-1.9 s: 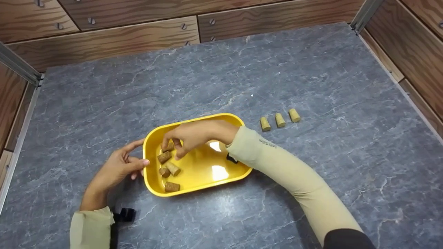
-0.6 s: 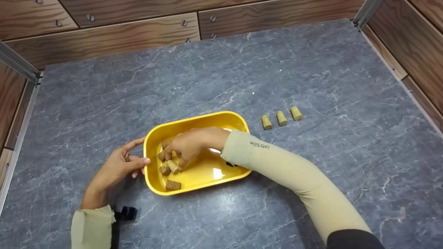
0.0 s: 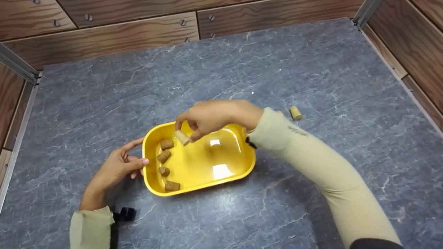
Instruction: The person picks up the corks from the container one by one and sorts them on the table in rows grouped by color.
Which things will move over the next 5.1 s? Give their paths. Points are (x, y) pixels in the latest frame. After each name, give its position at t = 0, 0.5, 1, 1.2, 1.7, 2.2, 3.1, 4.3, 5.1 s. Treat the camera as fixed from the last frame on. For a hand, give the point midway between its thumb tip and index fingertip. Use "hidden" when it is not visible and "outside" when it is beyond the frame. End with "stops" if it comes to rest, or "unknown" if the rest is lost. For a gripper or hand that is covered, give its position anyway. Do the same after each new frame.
light tan cork: (182, 137) (219, 112) (270, 102) (287, 103) (312, 108) stops
right hand: (193, 140) (229, 117) (276, 107) (292, 108) (316, 111) (315, 112) (317, 95) (238, 109) (187, 141)

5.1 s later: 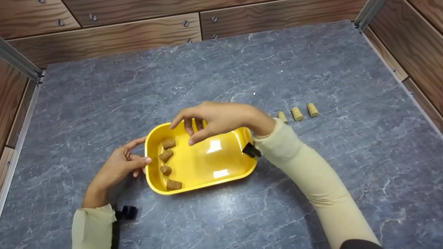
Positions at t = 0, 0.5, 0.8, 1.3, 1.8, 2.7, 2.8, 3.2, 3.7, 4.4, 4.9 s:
dark brown cork: (174, 185) (174, 185) (174, 185) (174, 185) (174, 185) (174, 186) (174, 186) (176, 178) (184, 152) (248, 118) (280, 124)
right hand: (190, 140) (178, 156) (177, 167) (183, 181) (184, 184) (183, 185) (183, 185) (185, 178) (194, 154) (256, 122) (287, 130)

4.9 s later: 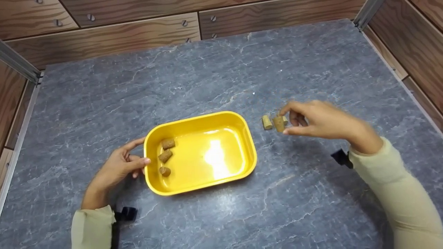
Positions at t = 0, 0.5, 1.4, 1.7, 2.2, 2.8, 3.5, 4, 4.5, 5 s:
dark brown cork: (280, 124) (279, 144) (276, 149) stops
right hand: (286, 130) (286, 149) (284, 153) (284, 154) (283, 154) (281, 141) (260, 123) (233, 117) (193, 124) (176, 149)

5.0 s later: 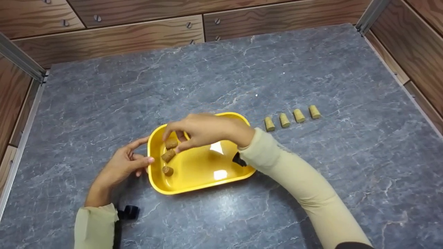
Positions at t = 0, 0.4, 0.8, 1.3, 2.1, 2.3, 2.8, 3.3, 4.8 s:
dark brown cork: (167, 171) (167, 171) (167, 171) (168, 170) (169, 172) (169, 165) (178, 140) (222, 119) (293, 147)
right hand: (180, 149) (175, 165) (174, 171) (175, 174) (180, 175) (180, 168) (189, 146) (230, 125) (296, 152)

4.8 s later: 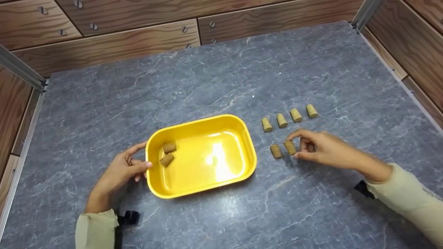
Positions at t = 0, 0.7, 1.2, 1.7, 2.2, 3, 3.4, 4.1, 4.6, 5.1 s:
right hand: (294, 152) (298, 149) (298, 150) (299, 132) (284, 119) (203, 115) (173, 136) (174, 158) (177, 165) (181, 166)

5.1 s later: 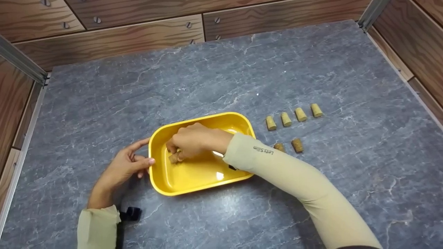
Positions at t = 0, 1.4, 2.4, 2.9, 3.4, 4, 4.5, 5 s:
dark brown cork: (175, 158) (180, 160) (216, 129) (269, 126) (310, 137) (315, 147) (318, 139) (316, 139)
right hand: (183, 163) (182, 165) (224, 133) (274, 131) (313, 141) (319, 150) (323, 142) (320, 142)

